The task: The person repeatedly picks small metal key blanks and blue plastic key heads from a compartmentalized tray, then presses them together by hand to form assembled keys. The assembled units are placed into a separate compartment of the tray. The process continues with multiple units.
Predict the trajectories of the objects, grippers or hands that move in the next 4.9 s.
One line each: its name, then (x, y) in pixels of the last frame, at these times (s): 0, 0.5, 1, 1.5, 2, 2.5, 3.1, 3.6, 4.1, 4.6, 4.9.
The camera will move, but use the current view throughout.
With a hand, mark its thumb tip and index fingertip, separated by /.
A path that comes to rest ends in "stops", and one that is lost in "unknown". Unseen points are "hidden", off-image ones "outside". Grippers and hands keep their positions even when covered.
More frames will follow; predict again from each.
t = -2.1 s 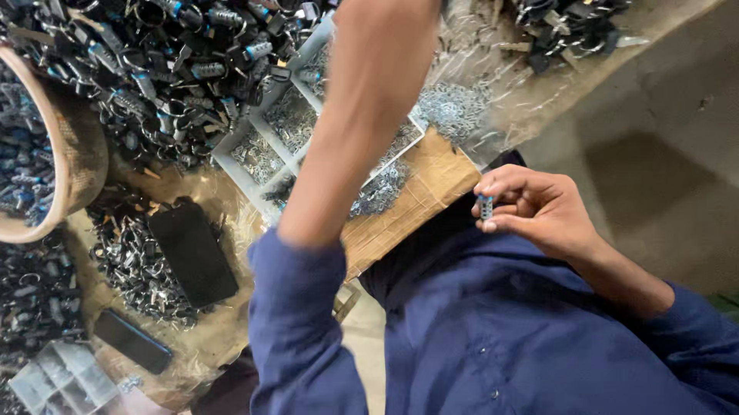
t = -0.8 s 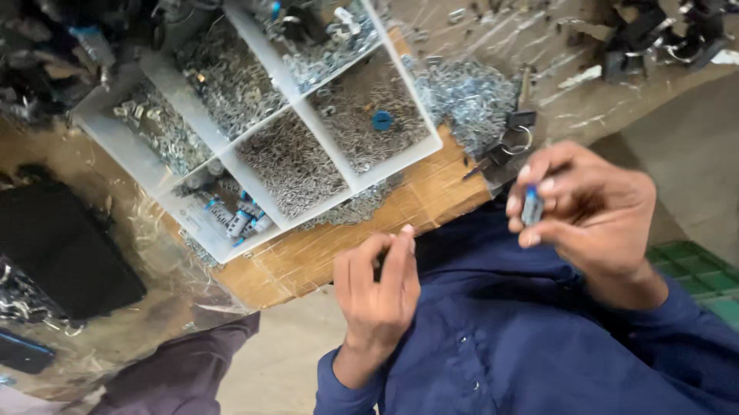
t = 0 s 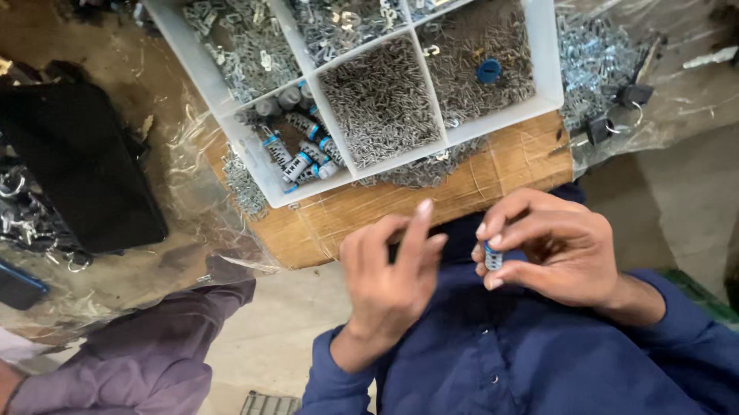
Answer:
grey lock cylinder with blue cap: (493, 256) (495, 249) (479, 245) (467, 244) (449, 295) (446, 261) (469, 237) (467, 270) (481, 258) (480, 251) (481, 244)
left hand: (437, 227)/(428, 195) (438, 220)/(423, 203) (416, 229)/(420, 217) (444, 246)/(441, 246) (427, 282)/(412, 271) (343, 250)/(340, 243) (441, 256)/(441, 255) (452, 259)/(448, 241) (429, 227)/(411, 203) (364, 234)/(367, 230) (410, 243)/(414, 228)
right hand: (494, 265)/(495, 242) (500, 266)/(498, 242) (484, 261)/(480, 236) (476, 261)/(470, 229) (458, 302)/(438, 280) (455, 275)/(442, 250) (475, 258)/(469, 226) (477, 281)/(465, 254) (488, 267)/(481, 243) (484, 264)/(480, 235) (486, 258)/(483, 229)

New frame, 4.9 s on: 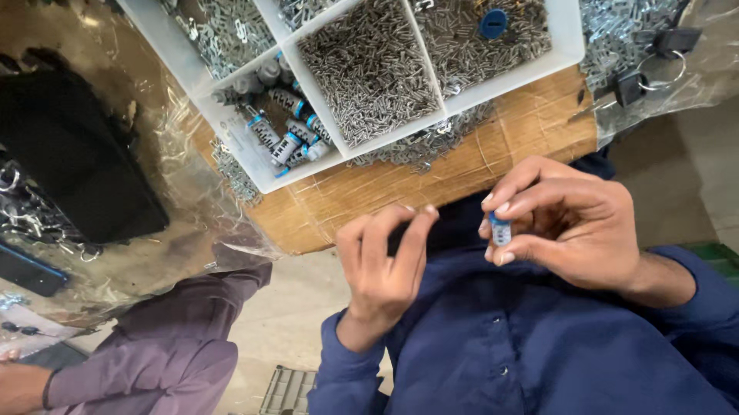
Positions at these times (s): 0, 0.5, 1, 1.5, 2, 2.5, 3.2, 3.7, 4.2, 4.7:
grey lock cylinder with blue cap: (500, 229) (496, 225) (496, 226) (503, 225) (514, 227) (597, 212) (585, 212) (542, 213) (499, 216) (473, 243)
left hand: (423, 230)/(426, 213) (449, 231)/(451, 230) (481, 234)/(480, 228) (493, 248)/(511, 237) (500, 241)/(529, 233) (562, 134)/(564, 56) (547, 161)/(532, 94) (473, 195)/(493, 170) (488, 226)/(488, 223) (452, 238)/(438, 216)
right hand: (506, 245)/(502, 214) (505, 244)/(499, 209) (507, 238)/(501, 207) (514, 244)/(504, 213) (519, 249)/(513, 214) (594, 229)/(608, 191) (581, 230)/(593, 193) (542, 234)/(549, 195) (507, 237)/(503, 201) (484, 263)/(474, 232)

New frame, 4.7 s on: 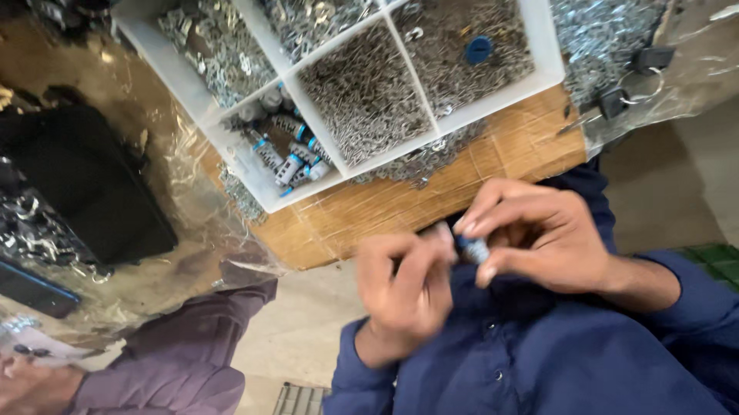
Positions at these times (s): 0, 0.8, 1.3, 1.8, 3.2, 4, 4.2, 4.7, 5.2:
grey lock cylinder with blue cap: (473, 249) (482, 231) (561, 207) (564, 223) (508, 227) (534, 222) (407, 255) (373, 283) hidden
pair of black-headed keys on a ring: (636, 80) (636, 80) (636, 80) (636, 80) (636, 80) (424, 227) (327, 287) (292, 329) hidden
left hand: (453, 245)/(438, 224) (462, 248)/(477, 242) (528, 154)/(531, 95) (548, 134)/(543, 71) (502, 241)/(518, 231) (445, 248)/(429, 224) (349, 276)/(324, 276) (319, 301)/(276, 315) outside
right hand: (486, 268)/(475, 239) (491, 246)/(480, 212) (557, 230)/(566, 189) (561, 236)/(570, 200) (515, 251)/(511, 212) (546, 228)/(536, 210) (414, 255)/(403, 242) (379, 278)/(392, 263) (320, 306)/(269, 248)

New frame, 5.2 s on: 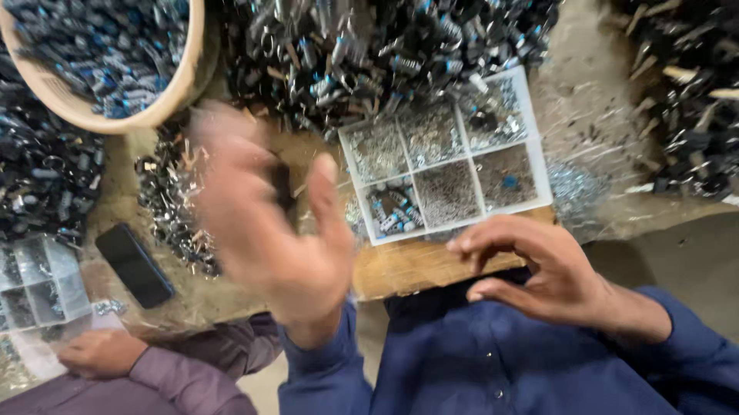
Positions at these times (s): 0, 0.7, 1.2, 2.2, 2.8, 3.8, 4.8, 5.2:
grey lock cylinder with blue cap: hidden hidden (456, 210) (484, 186) (481, 188) (475, 195) (477, 194) (473, 199)
left hand: (361, 212)/(355, 199) (402, 222)/(394, 212) (439, 219)/(439, 201) (465, 199)/(463, 188) (464, 201)/(458, 190) (462, 204)/(451, 201) (462, 202)/(446, 197) (461, 203)/(445, 204)
right hand: (476, 290)/(467, 246) (463, 241)/(457, 221) (467, 211)/(449, 189) (493, 187)/(485, 167) (479, 202)/(481, 176) (479, 203)/(482, 183) (476, 205)/(480, 181) (475, 207)/(478, 187)

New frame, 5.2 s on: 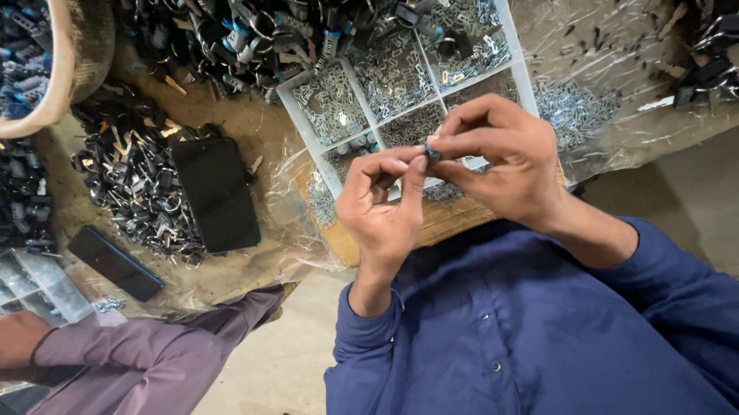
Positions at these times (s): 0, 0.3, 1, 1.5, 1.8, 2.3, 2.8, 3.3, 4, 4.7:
grey lock cylinder with blue cap: (432, 156) (431, 152) (438, 141) (434, 132) (441, 134) (443, 141) (443, 140) (440, 133) (516, 159) (581, 181)
left hand: (418, 162)/(398, 165) (415, 161)/(388, 166) (421, 157)/(408, 144) (421, 154)/(414, 145) (409, 157)/(402, 155) (428, 154)/(420, 144) (418, 153)/(411, 141) (416, 153)/(412, 136) (412, 145)/(404, 131) outside
right hand: (436, 164)/(435, 141) (432, 164)/(436, 139) (439, 158)/(438, 124) (445, 154)/(440, 118) (449, 153)/(446, 117) (449, 154)/(449, 128) (449, 152)/(449, 130) (448, 147)/(448, 121) (463, 159)/(468, 124) (599, 180)/(586, 163)

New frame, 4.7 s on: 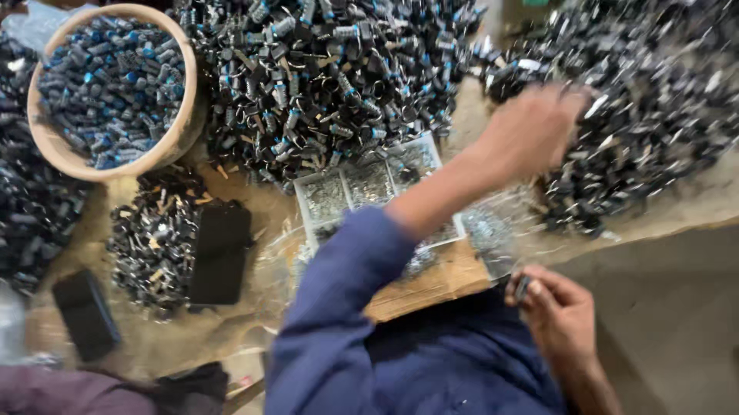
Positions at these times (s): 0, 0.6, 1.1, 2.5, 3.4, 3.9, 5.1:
grey lock cylinder with blue cap: (522, 287) (526, 322) (520, 325) (525, 308) (490, 335) (472, 336) (461, 335)
left hand: (554, 137)/(567, 106) (549, 92)/(545, 92) (547, 168)/(559, 158) (473, 312)/(479, 291) (444, 317)/(451, 300) (465, 318)/(465, 306) (451, 327)/(454, 313)
right hand: (534, 286)/(524, 274) (533, 315)/(524, 304) (529, 316)/(519, 304) (541, 307)/(536, 301) (492, 350)/(489, 320) (477, 348)/(470, 323) (467, 347)/(461, 322)

